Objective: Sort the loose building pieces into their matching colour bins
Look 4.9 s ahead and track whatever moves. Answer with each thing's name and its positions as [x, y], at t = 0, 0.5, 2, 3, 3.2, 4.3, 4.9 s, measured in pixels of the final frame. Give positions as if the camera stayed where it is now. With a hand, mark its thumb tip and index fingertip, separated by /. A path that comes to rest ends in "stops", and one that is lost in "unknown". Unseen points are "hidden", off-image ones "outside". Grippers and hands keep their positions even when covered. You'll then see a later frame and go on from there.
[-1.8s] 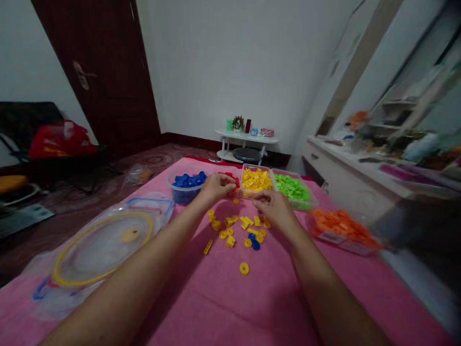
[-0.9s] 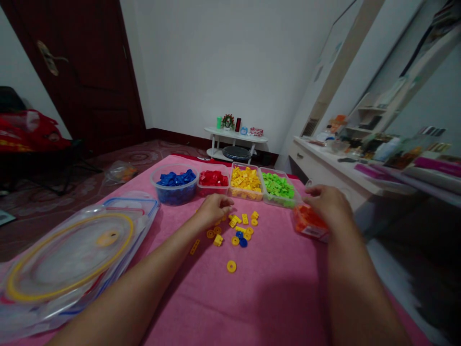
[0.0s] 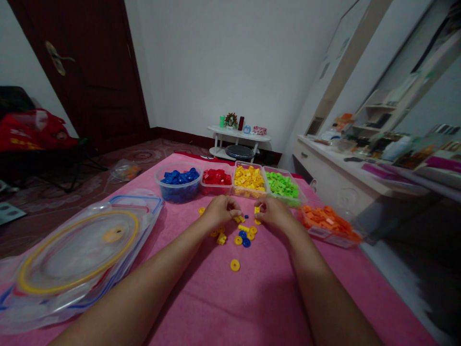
small blue piece: [243, 235] [243, 235] [243, 235] [242, 228] [246, 223] [262, 208] [262, 208]
left hand: [242, 213]/[242, 215] [244, 199]/[239, 197] [218, 198]/[219, 201] [218, 200]/[220, 203] [218, 200]/[220, 203] [214, 204]/[221, 200] [216, 203]/[221, 202]
right hand: [259, 214]/[256, 206] [236, 213]/[230, 203] [249, 213]/[245, 214] [247, 230]/[242, 228] [253, 223]/[249, 221] [262, 210]/[259, 208] [262, 210]/[259, 208]

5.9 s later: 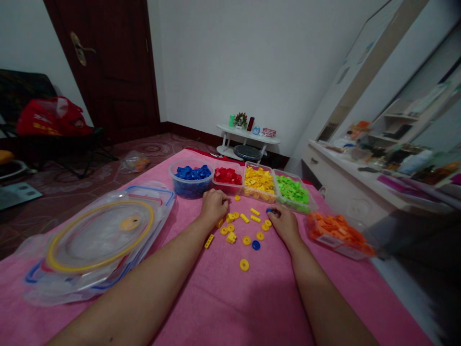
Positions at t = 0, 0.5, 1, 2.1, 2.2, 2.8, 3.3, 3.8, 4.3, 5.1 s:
small blue piece: [271, 210] [271, 211] [272, 209] [257, 232] stops
left hand: [226, 202]/[231, 201] [226, 202]/[231, 201] [225, 202]/[230, 201] [226, 205]/[235, 197] [226, 205]/[235, 197] [226, 202]/[233, 202] [227, 203]/[234, 203] [232, 201]/[237, 192] [224, 204]/[235, 193] [226, 206]/[234, 210]
right hand: [271, 213]/[268, 211] [271, 213]/[268, 211] [273, 212]/[268, 209] [260, 237]/[254, 235] stops

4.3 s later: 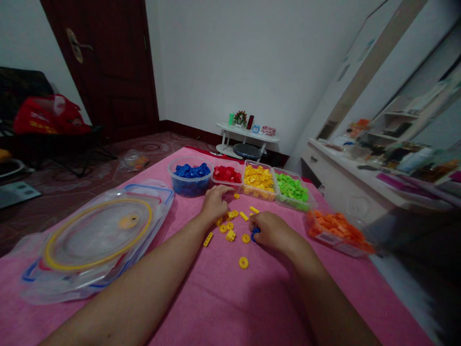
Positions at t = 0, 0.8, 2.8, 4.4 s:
left hand: [224, 202]/[235, 191] [225, 204]/[234, 208] [212, 154]/[213, 149] [216, 165]/[216, 157]
right hand: [260, 234]/[254, 233] [260, 235]/[253, 234] [258, 205]/[253, 204] [255, 207]/[252, 205]

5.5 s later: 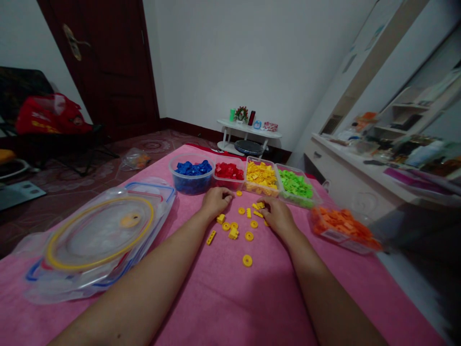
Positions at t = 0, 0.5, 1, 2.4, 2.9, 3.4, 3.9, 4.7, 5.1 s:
yellow disc: [247, 260] [247, 260] [247, 260] [247, 260] [247, 260] [256, 245] [263, 233] hidden hidden
left hand: [230, 198]/[233, 196] [231, 196]/[234, 195] [219, 180]/[226, 185] [220, 177]/[225, 185] [221, 177]/[226, 186] [220, 177]/[226, 185] [226, 184]/[230, 189] [253, 232]/[252, 219] [245, 209]/[248, 204]
right hand: [262, 209]/[258, 203] [270, 182]/[268, 174] [231, 194]/[227, 194] [241, 198]/[238, 198] [264, 171]/[267, 167] [208, 254]/[203, 240] [253, 195]/[249, 197] [261, 221]/[258, 215] [259, 212]/[254, 206]

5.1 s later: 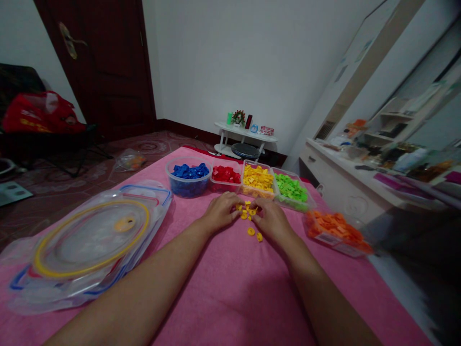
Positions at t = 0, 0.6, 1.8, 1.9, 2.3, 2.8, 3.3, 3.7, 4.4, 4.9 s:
left hand: [242, 213]/[244, 208] [240, 210]/[245, 207] [248, 212]/[254, 205] [249, 213]/[255, 205] [250, 212]/[256, 202] [250, 210]/[255, 198] [234, 189]/[240, 192] [235, 190]/[240, 196] [238, 193]/[241, 199] [249, 212]/[247, 208]
right hand: [256, 215]/[251, 210] [254, 211]/[251, 207] [249, 208]/[249, 207] [249, 208]/[249, 207] [250, 205]/[249, 206] [251, 202]/[247, 203] [262, 197]/[256, 199] [284, 176]/[276, 176] [257, 183]/[257, 183] [249, 211]/[252, 200]

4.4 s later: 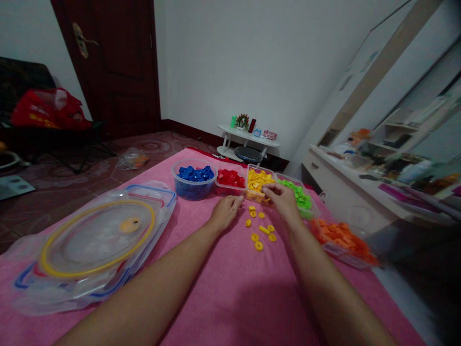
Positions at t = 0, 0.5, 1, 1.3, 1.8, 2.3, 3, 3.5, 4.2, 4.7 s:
left hand: [243, 198]/[245, 203] [254, 218]/[251, 213] [248, 206]/[247, 216] [245, 200]/[246, 211] stops
right hand: [263, 189]/[263, 189] [253, 217]/[256, 206] [250, 212]/[243, 204] [256, 211]/[250, 209] [251, 231]/[244, 231] [267, 185]/[267, 177] [262, 215]/[258, 212] [263, 230]/[263, 227] [258, 235]/[251, 232] [265, 181]/[268, 174]

